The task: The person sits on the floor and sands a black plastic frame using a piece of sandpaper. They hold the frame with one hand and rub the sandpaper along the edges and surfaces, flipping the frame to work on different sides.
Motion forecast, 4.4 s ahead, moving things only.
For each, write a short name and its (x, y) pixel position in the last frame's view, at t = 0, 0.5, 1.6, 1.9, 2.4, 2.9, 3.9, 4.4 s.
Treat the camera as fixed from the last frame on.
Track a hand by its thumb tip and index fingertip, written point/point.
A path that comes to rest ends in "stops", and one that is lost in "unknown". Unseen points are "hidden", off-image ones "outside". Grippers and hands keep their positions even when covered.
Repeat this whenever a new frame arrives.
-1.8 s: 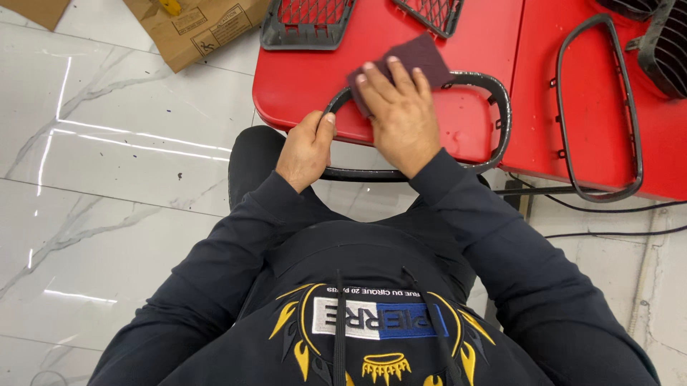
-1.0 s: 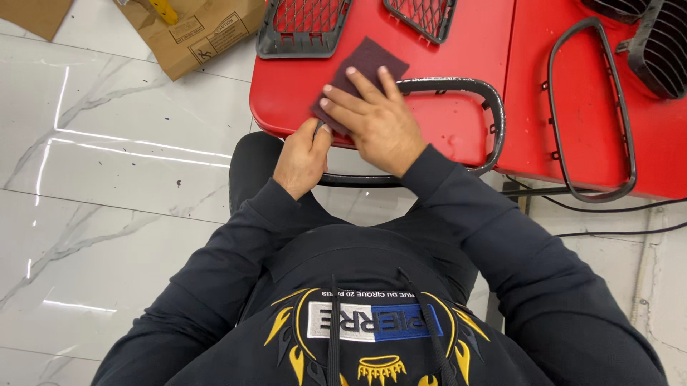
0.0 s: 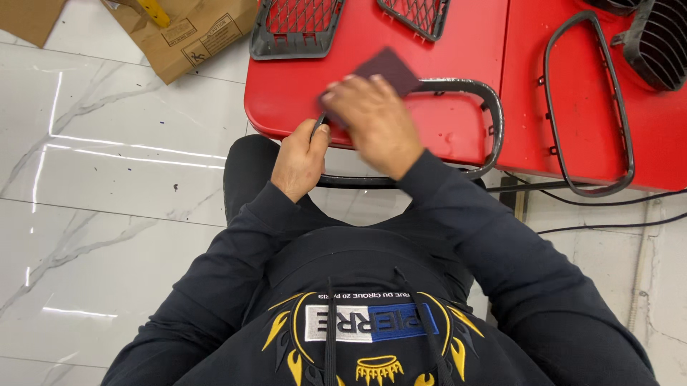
maroon sanding pad: (370, 86) (373, 84) (421, 75) (432, 80) (488, 93) (500, 90) (457, 76) (380, 81)
right hand: (347, 116)/(328, 103) (360, 120)/(335, 97) (386, 113)/(377, 78) (399, 102)/(405, 64) (436, 99)/(454, 73) (445, 101)/(455, 70) (404, 94)/(404, 79) (347, 125)/(338, 94)

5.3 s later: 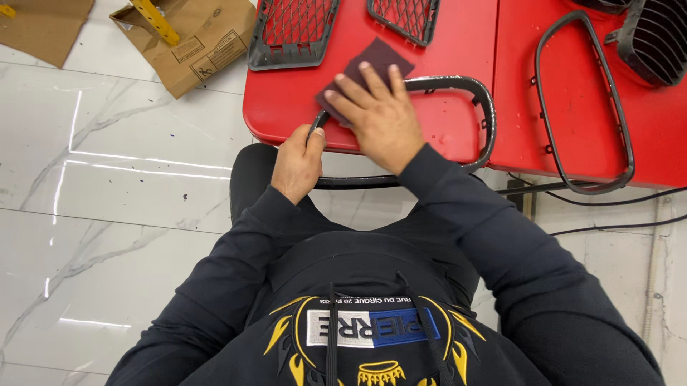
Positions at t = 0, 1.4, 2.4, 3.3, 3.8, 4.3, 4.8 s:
black plastic grille frame: (403, 132) (402, 131) (403, 134) (404, 133) (389, 120) (388, 152) (380, 171)
maroon sanding pad: (365, 81) (374, 84) (470, 87) (348, 88) (577, 73) (524, 103) (486, 172)
left hand: (317, 129)/(318, 152) (319, 129)/(313, 152) (322, 130)/(317, 153) (319, 132)/(318, 154) (291, 127)/(296, 145) (249, 153)/(260, 162) (248, 150)/(258, 130)
right hand: (347, 115)/(332, 92) (359, 119)/(341, 88) (426, 109)/(437, 74) (332, 124)/(319, 99) (673, 71)/(652, 40) (592, 102)/(579, 85) (544, 154)/(526, 133)

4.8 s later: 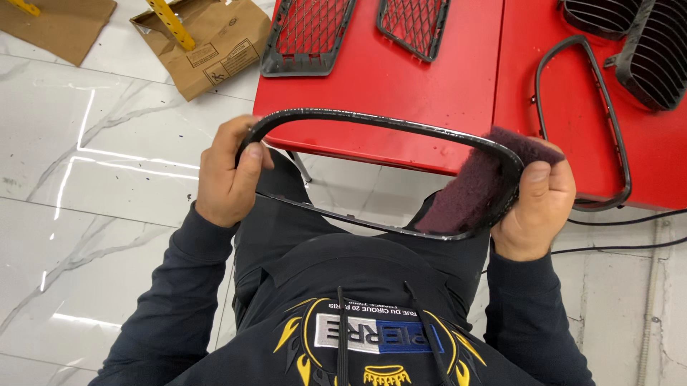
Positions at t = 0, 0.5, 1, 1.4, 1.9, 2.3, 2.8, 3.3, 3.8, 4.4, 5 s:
black plastic grille frame: (381, 174) (358, 176) (353, 174) (370, 160) (269, 166) (268, 161) (251, 154) (398, 108) (356, 107) (370, 115) (365, 118)
maroon sanding pad: (483, 180) (448, 198) (445, 196) (458, 189) (376, 199) (431, 152) (370, 195) (409, 175) (423, 157) (477, 122) (468, 107)
left hand: (256, 147)/(266, 130) (325, 130)/(327, 87) (362, 150)/(391, 118) (294, 135)/(274, 86) (287, 93)/(319, 73) (351, 127)/(366, 143) (364, 143)/(381, 152) (294, 218)/(277, 166) (332, 97)/(305, 60) (334, 83)/(340, 80) (338, 91)/(345, 95)
right hand: (538, 164)/(522, 145) (473, 174)/(480, 169) (469, 172)/(470, 167) (481, 164)/(482, 159) (420, 164)/(413, 162) (449, 164)/(453, 156) (378, 191)/(373, 180) (452, 154)/(440, 161) (444, 139)/(441, 147) (565, 141)/(511, 103) (438, 125)/(439, 109)

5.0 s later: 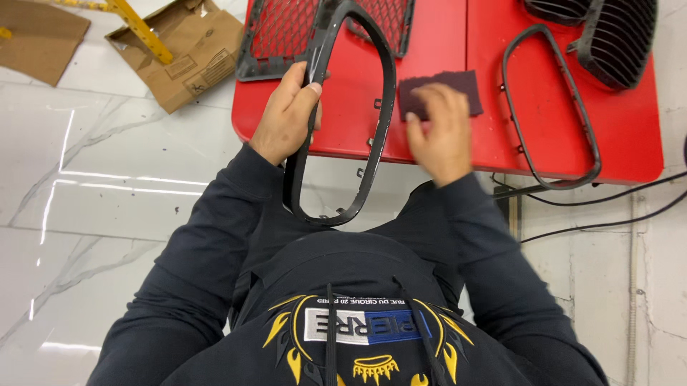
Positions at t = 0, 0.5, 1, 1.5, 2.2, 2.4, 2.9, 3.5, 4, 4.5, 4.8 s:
black plastic grille frame: (341, 113) (331, 115) (327, 127) (344, 120) (366, 172) (362, 167) (365, 176) (396, 152) (399, 149) (384, 139) (380, 135)
maroon sanding pad: (440, 96) (441, 119) (434, 124) (406, 124) (447, 100) (434, 101) (433, 106) (452, 192) (422, 186) (418, 184) (416, 184)
left hand: (313, 88)/(320, 91) (308, 91)/(340, 78) (317, 91)/(343, 76) (245, 175)/(308, 143) (321, 220)/(328, 175) (321, 214)/(318, 159) (327, 224)/(333, 175) (327, 232)/(345, 188) (320, 241)/(355, 200) (324, 227)/(363, 210) (329, 228)/(369, 214)
right hand: (414, 116)/(413, 100) (427, 152)/(429, 140) (423, 146)/(425, 139) (445, 95)/(444, 94) (446, 123)/(443, 94) (412, 122)/(408, 101) (409, 134)/(402, 114) (502, 149)/(496, 131) (419, 155)/(420, 148) (421, 157)/(425, 159) (416, 158)/(421, 158)

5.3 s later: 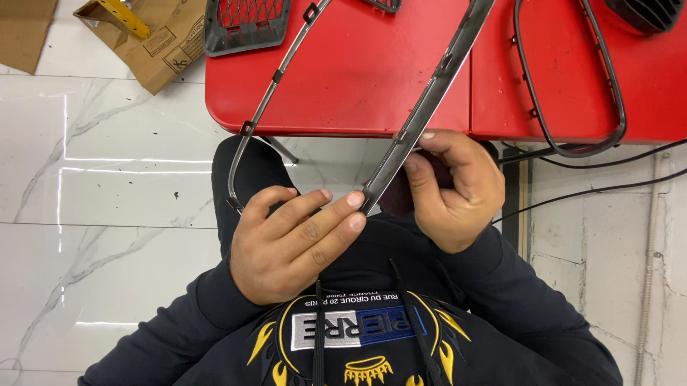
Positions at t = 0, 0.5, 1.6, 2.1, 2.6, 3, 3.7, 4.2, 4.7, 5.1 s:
black plastic grille frame: (354, 102) (356, 102) (420, 128) (417, 127) (405, 115) (402, 115) (389, 120) (372, 99) (350, 104) (366, 105)
maroon sanding pad: (408, 188) (396, 188) (396, 204) (360, 207) (358, 207) (359, 202) (373, 179) (384, 175) (432, 158) (436, 169)
left hand: (331, 232)/(358, 220) (331, 230)/(352, 222) (299, 196)/(288, 159) (327, 143)/(331, 145) (323, 144)/(324, 146) (322, 139)/(322, 138) (307, 132)/(324, 110) (299, 174)/(305, 138) (252, 162)/(248, 136) (247, 181)/(241, 153)
right hand: (410, 149)/(421, 138) (402, 150)/(406, 151) (401, 143)/(399, 128) (356, 160)/(356, 149) (347, 158)/(346, 143) (344, 149)/(346, 138) (372, 106)/(345, 100) (386, 99)/(371, 108) (437, 97)/(425, 88) (452, 106)/(442, 95)

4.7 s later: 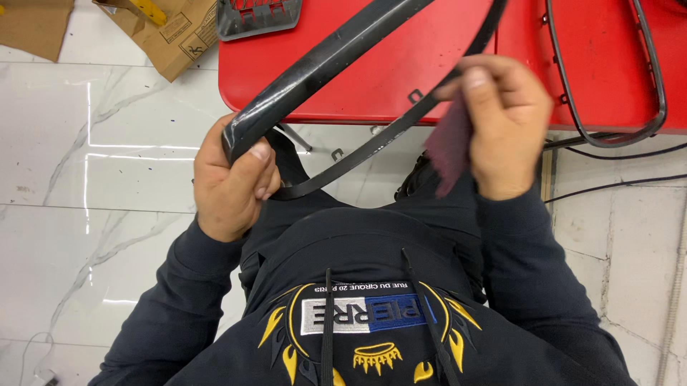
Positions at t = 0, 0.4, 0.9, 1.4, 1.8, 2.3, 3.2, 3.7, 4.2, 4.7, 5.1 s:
black plastic grille frame: (365, 86) (382, 86) (405, 100) (361, 78) (366, 54) (358, 73) (342, 84) (348, 77) (339, 80) stops
maroon sanding pad: (451, 145) (455, 157) (433, 151) (447, 168) (412, 182) (406, 199) (401, 204) (399, 202) stops
left hand: (263, 147)/(259, 120) (257, 165)/(251, 136) (279, 196)/(269, 165) (211, 128)/(203, 86) (336, 143)/(310, 153) (365, 158)/(360, 147) (357, 163)/(345, 160) (354, 161)/(357, 145) (351, 159)/(348, 149) (355, 162)/(345, 147) (354, 159)/(349, 153)
right hand: (459, 78)/(446, 68) (475, 88)/(465, 76) (452, 89)/(450, 80) (449, 97)/(414, 107) (410, 122)/(401, 124) (410, 142)/(400, 140) (397, 150)/(389, 145) (395, 148)/(387, 143) stops

